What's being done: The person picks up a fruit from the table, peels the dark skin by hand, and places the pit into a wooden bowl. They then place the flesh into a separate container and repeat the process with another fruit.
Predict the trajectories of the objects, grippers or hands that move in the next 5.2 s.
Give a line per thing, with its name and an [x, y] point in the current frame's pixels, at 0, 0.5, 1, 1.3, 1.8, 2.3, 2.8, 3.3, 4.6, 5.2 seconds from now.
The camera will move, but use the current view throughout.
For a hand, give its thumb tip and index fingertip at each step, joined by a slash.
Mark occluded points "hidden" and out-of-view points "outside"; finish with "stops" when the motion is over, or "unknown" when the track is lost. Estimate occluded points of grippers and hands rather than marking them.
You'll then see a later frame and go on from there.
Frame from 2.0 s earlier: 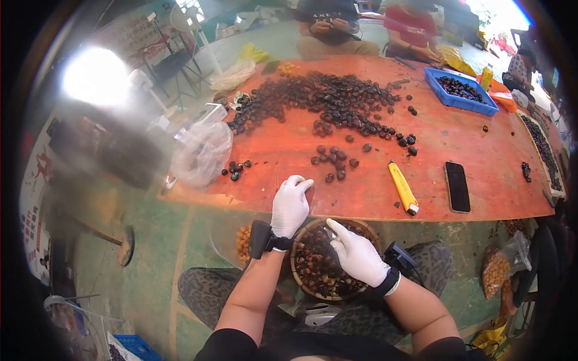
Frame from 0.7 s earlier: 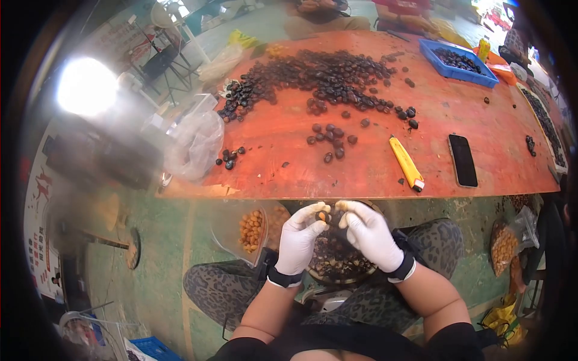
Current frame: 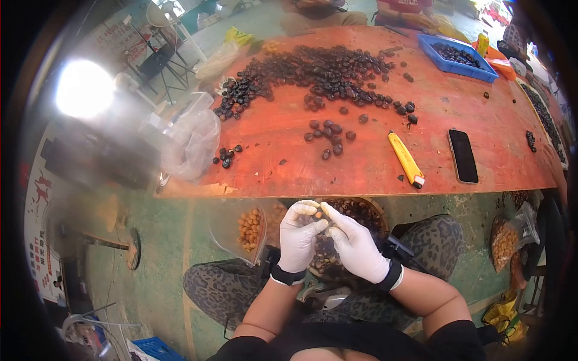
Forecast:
dark round fruit with orange flesh: [319, 214] [317, 212] [315, 227] [304, 217] [311, 217] stops
left hand: [325, 224]/[312, 212] [324, 220]/[315, 204] [318, 240]/[323, 225] [304, 222]/[305, 206] [320, 227]/[306, 208] [322, 222]/[310, 209] [318, 220]/[311, 208] [304, 219]/[304, 204] [309, 219]/[308, 205] [310, 221]/[311, 206]
right hand: [331, 232]/[326, 204] [332, 228]/[326, 204] [334, 228]/[325, 208] [342, 222]/[334, 198] [328, 236]/[321, 210] [329, 233]/[322, 208] [330, 227]/[319, 206] [338, 226]/[332, 203] [327, 233]/[320, 207] [326, 231]/[319, 207]

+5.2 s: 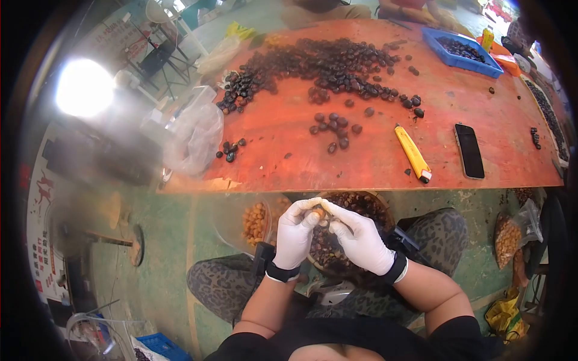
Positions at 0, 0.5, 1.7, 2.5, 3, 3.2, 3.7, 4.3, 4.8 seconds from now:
dark round fruit with orange flesh: [319, 213] [322, 217] [315, 210] [308, 204] [309, 213] [310, 213] [315, 211] hidden hidden
left hand: [316, 216]/[317, 201] [315, 216]/[325, 207] [318, 213]/[314, 198] [311, 208]/[313, 192] [314, 221]/[305, 208] [316, 222]/[304, 210] [316, 219]/[310, 205] [250, 200]/[243, 190] [330, 157]/[327, 141]
right hand: [333, 226]/[326, 201] [336, 220]/[327, 199] [331, 226]/[324, 200] [341, 215]/[335, 194] [330, 229]/[322, 200] [330, 230]/[321, 200] [333, 222]/[326, 200] [338, 221]/[331, 201] [342, 223]/[338, 206]

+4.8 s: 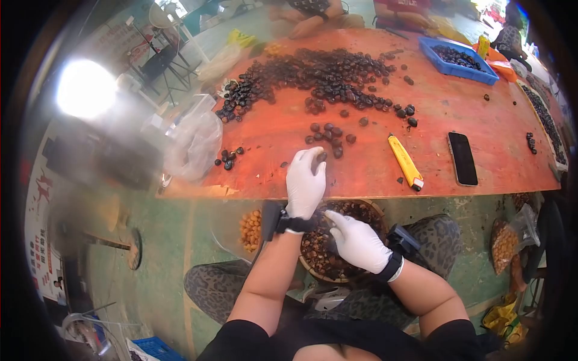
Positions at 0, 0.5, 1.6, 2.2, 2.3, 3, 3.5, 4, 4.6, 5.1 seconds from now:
dark round fruit with orange flesh: [322, 157] [315, 202] [317, 200] [318, 204] [318, 203] [321, 209] [313, 203] [314, 206] [317, 202] [309, 208]
small metal peeling blade: [330, 224] [327, 211] [330, 211] [329, 213] [329, 212] [328, 211] [328, 211] [325, 214] stops
left hand: [324, 166]/[321, 151] [317, 211]/[315, 195] [316, 206]/[317, 191] [323, 210]/[322, 192] [322, 208]/[321, 193] [316, 211]/[314, 202] [310, 207]/[309, 192] [314, 206]/[313, 195] [328, 208]/[321, 196] [313, 214]/[313, 198]
right hand: [334, 230]/[331, 213] [331, 224]/[328, 195] [334, 222]/[329, 196] [332, 221]/[328, 199] [331, 220]/[328, 199] [334, 216]/[329, 196] [332, 222]/[334, 203] [330, 223]/[325, 198] [333, 217]/[328, 195] [354, 199]/[348, 182]

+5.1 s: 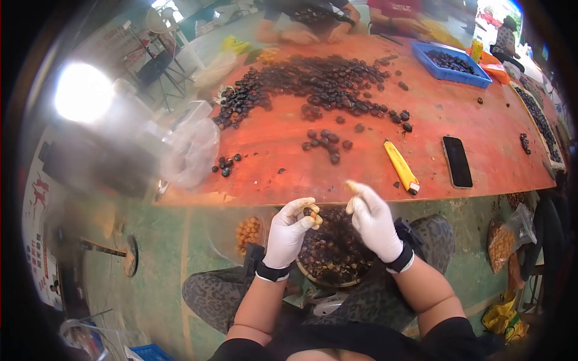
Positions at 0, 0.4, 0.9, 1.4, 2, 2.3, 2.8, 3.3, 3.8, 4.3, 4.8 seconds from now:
right hand: [353, 203]/[346, 187] [327, 233]/[322, 209] [326, 230]/[320, 207] [328, 227]/[320, 205] [328, 231]/[324, 202] [328, 229]/[321, 207] [325, 230]/[320, 205] [328, 228]/[321, 206] [332, 229]/[330, 209] [326, 237]/[323, 213] [325, 234]/[319, 210]

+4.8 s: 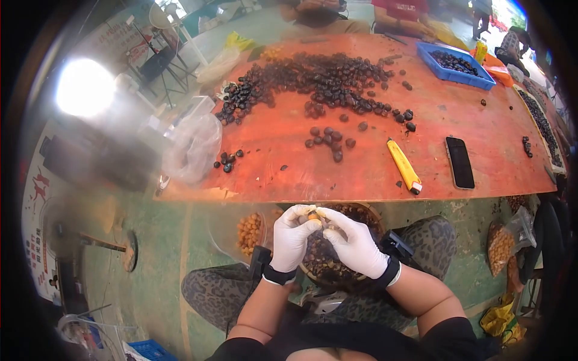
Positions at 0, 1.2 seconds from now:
left hand: [318, 223]/[313, 209] [280, 180]/[273, 168]
right hand: [327, 232]/[321, 208] [333, 237]/[328, 218]

